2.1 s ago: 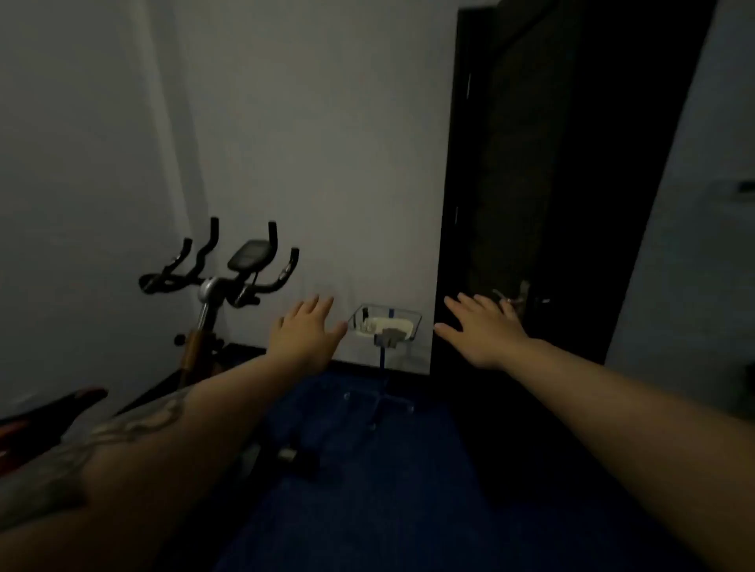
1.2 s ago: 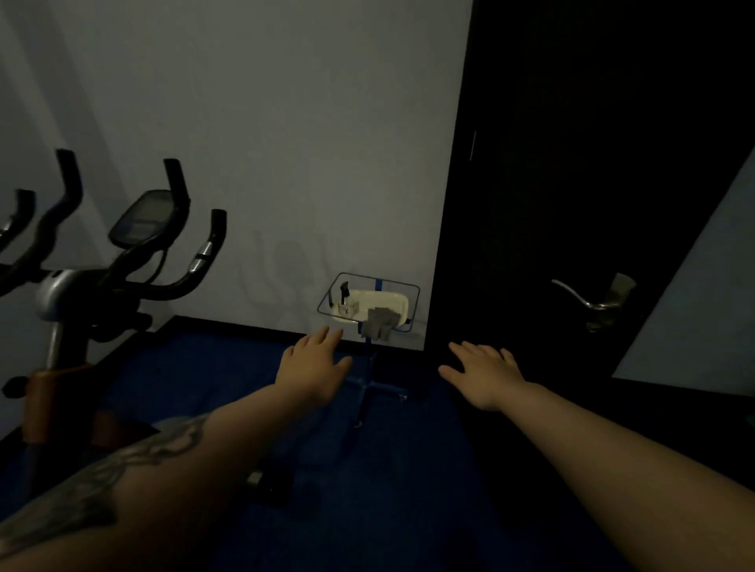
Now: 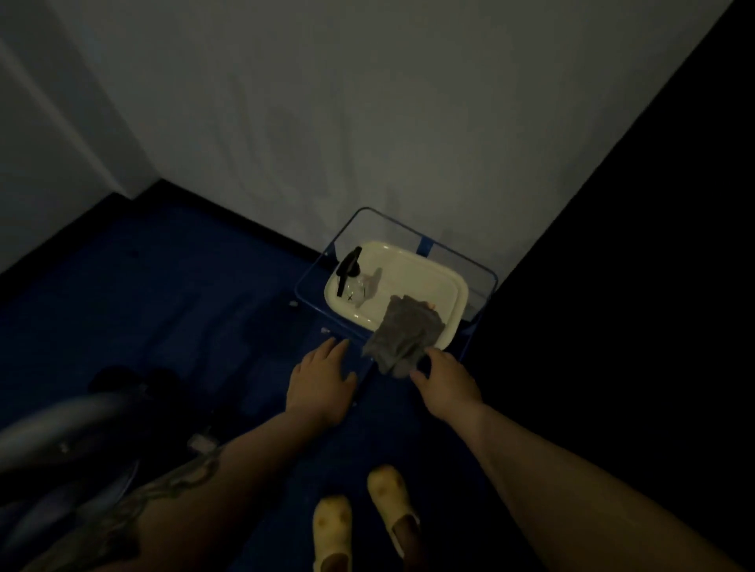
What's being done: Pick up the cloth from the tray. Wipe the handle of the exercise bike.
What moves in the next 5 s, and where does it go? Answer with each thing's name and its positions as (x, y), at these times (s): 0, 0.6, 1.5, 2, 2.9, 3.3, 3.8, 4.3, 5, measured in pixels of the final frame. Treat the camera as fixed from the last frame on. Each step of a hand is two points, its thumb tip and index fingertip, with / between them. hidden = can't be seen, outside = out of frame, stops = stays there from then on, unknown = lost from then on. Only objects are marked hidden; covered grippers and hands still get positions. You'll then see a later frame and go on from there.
gray cloth: (403, 334) (402, 331) (192, 467) outside hidden hidden hidden hidden outside
left hand: (355, 369)/(344, 333) (358, 370)/(342, 348) outside outside unknown
right hand: (410, 365)/(419, 353) (403, 356)/(401, 364) (171, 485)/(185, 471) outside unknown

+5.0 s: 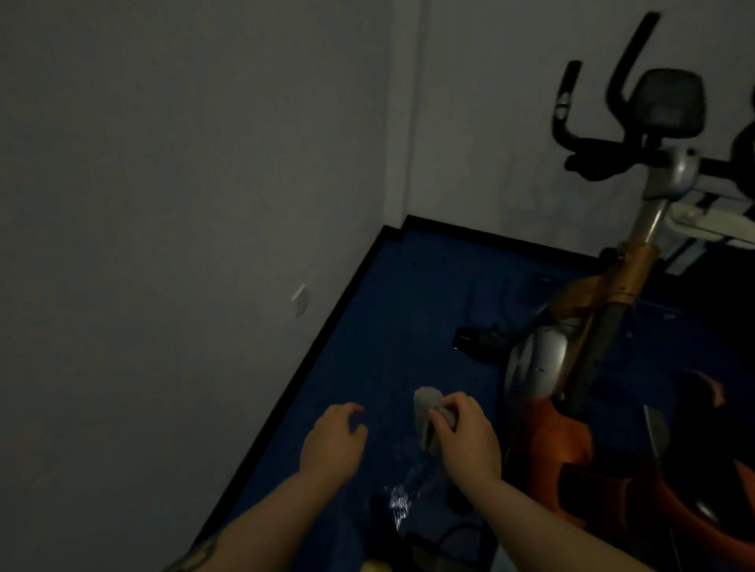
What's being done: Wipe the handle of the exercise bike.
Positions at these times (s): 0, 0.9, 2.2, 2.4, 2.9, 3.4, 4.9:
gray cloth: (431, 415) (501, 206) (585, 149) (590, 161) (607, 139) (603, 143) (592, 138)
left hand: (360, 421)/(359, 403) (462, 194)/(470, 188) (580, 136)/(590, 139) (580, 139)/(590, 137) (588, 141)/(589, 141) (587, 141)/(589, 140) (577, 144)/(586, 146)
right hand: (432, 410)/(438, 415) (521, 193)/(521, 197) (588, 151)/(596, 139) (592, 163)/(595, 151) (610, 137)/(612, 136) (616, 131)/(615, 141) (580, 135)/(579, 137)

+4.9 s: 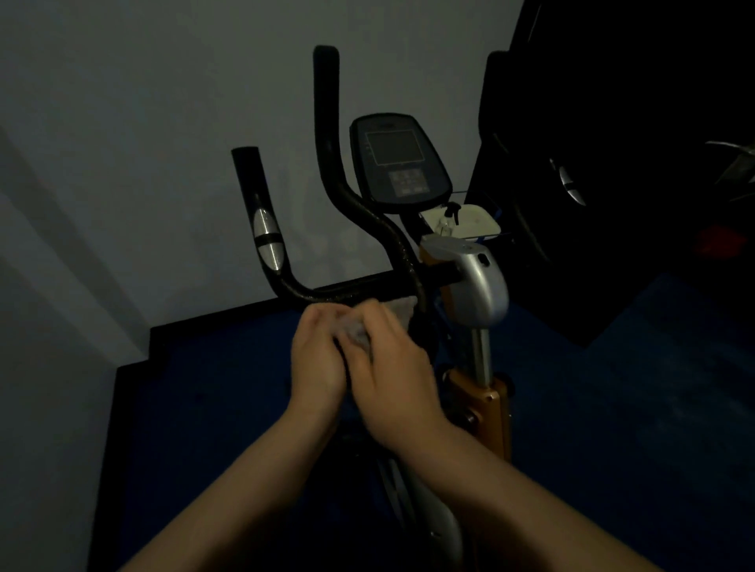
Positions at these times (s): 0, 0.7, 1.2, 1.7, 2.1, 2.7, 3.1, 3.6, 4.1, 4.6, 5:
gray cloth: (363, 327) (386, 279) (413, 275) (409, 285) (415, 285) (409, 256) (387, 228) (347, 191) (343, 187) (326, 151) (350, 169)
left hand: (338, 313)/(356, 318) (365, 298)/(378, 279) (379, 281)/(382, 267) (381, 281)/(385, 273) (379, 285)/(382, 277) (376, 272)/(378, 263) (315, 206)/(322, 204) (285, 178)/(283, 161) (283, 150)/(287, 149) (282, 151)/(286, 154) (282, 152)/(287, 155)
right hand: (341, 330)/(339, 330) (378, 279)/(380, 282) (408, 277)/(415, 264) (393, 288)/(396, 265) (403, 280)/(417, 286) (397, 260)/(413, 264) (374, 227)/(386, 222) (333, 187)/(345, 184) (335, 188)/(348, 182) (315, 137)/(328, 137) (350, 177)/(346, 137)

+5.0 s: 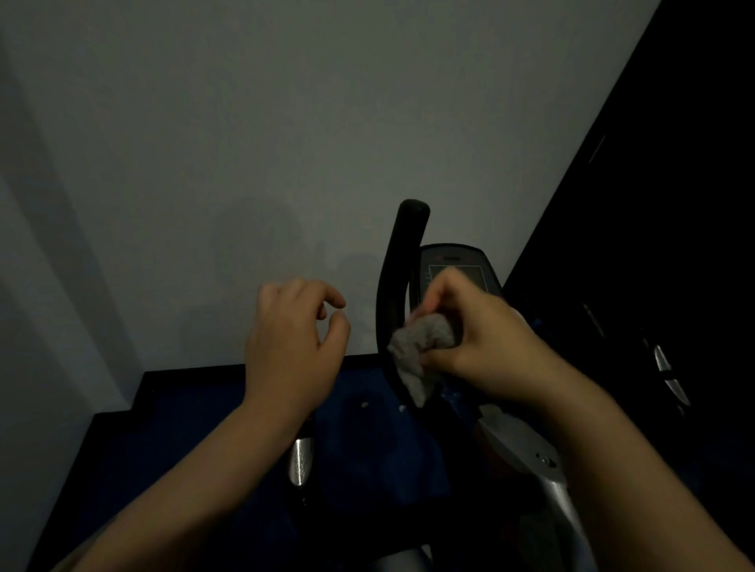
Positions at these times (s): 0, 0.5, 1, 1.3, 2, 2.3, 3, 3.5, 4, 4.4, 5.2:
gray cloth: (420, 351) (393, 322) (413, 378) (400, 356) (409, 283) (420, 238) (396, 245) (381, 304) (391, 361) (443, 442) (487, 521)
left hand: (337, 309)/(342, 307) (337, 308)/(341, 308) (335, 310)/(340, 307) (337, 306)/(341, 305) (337, 310)/(343, 311) (336, 311)/(343, 311) (336, 320)/(341, 310) (332, 324)/(338, 316) (321, 322)/(332, 313) (332, 360)/(338, 338) (431, 558)/(439, 521)
right hand: (416, 356)/(423, 313) (372, 307)/(383, 301) (396, 382)/(403, 376) (387, 358)/(396, 356) (412, 258)/(421, 266) (421, 212)/(432, 223) (388, 250)/(387, 230) (363, 309)/(371, 296) (378, 368)/(390, 357) (425, 454)/(445, 447) (480, 536)/(485, 545)

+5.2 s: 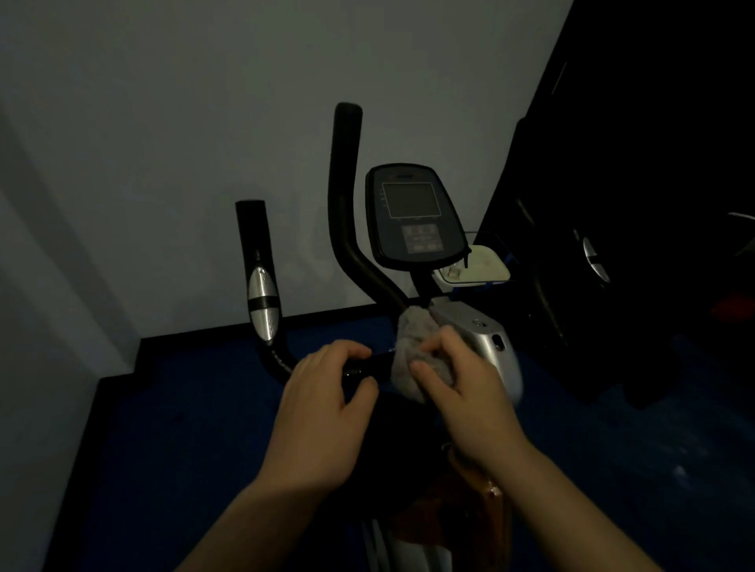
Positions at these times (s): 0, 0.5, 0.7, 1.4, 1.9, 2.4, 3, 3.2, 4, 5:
gray cloth: (418, 351) (425, 378) (433, 378) (431, 341) (451, 340) (412, 310) (394, 279) (427, 349) (423, 372) (345, 252)
left hand: (372, 374)/(378, 350) (373, 376)/(380, 355) (371, 374)/(379, 355) (371, 375)/(383, 359) (373, 373)/(382, 358) (372, 373)/(380, 355) (372, 375)/(380, 354) (373, 375)/(381, 354) (374, 381)/(380, 360) (289, 221)/(287, 199)
right hand: (412, 362)/(417, 368) (414, 373)/(432, 386) (427, 387)/(437, 397) (438, 323)/(439, 331) (450, 321)/(457, 335) (426, 294)/(420, 290) (380, 271)/(393, 269) (409, 345)/(421, 357) (407, 364)/(419, 374) (329, 252)/(346, 251)

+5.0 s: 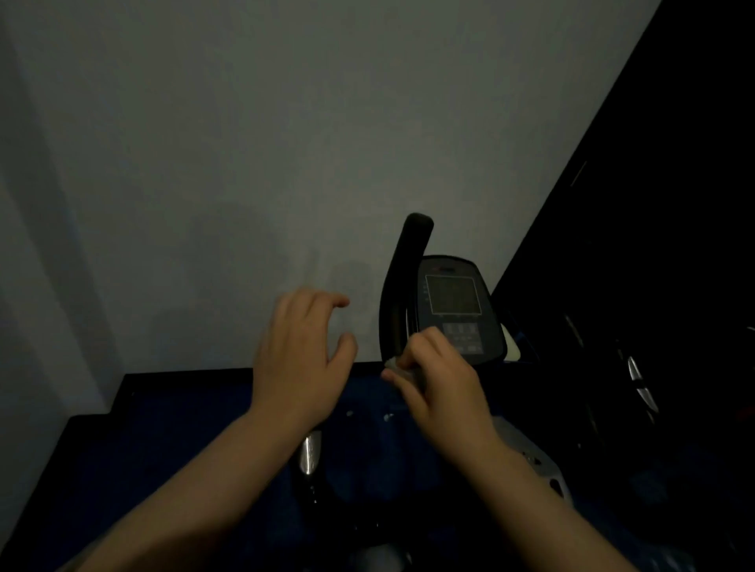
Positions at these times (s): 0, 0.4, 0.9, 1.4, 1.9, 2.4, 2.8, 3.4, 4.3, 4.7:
gray cloth: (402, 370) (400, 310) (406, 311) (449, 389) (469, 431) (494, 484) (418, 489) (343, 514) (298, 354) (293, 313)
left hand: (345, 329)/(344, 302) (346, 338)/(348, 310) (348, 346)/(347, 314) (396, 399)/(398, 365) (435, 501)/(426, 451) (405, 490)/(414, 457) (328, 482)/(350, 451) (303, 354)/(320, 302) (274, 313)/(308, 296) (283, 282)/(309, 281)
right hand: (382, 366)/(404, 371) (385, 307)/(402, 314) (390, 306)/(402, 308) (419, 394)/(438, 394) (478, 439)/(485, 441) (469, 464)/(473, 481) (409, 533)/(380, 502) (320, 517)/(345, 498) (297, 341)/(307, 341) (306, 301)/(302, 301)

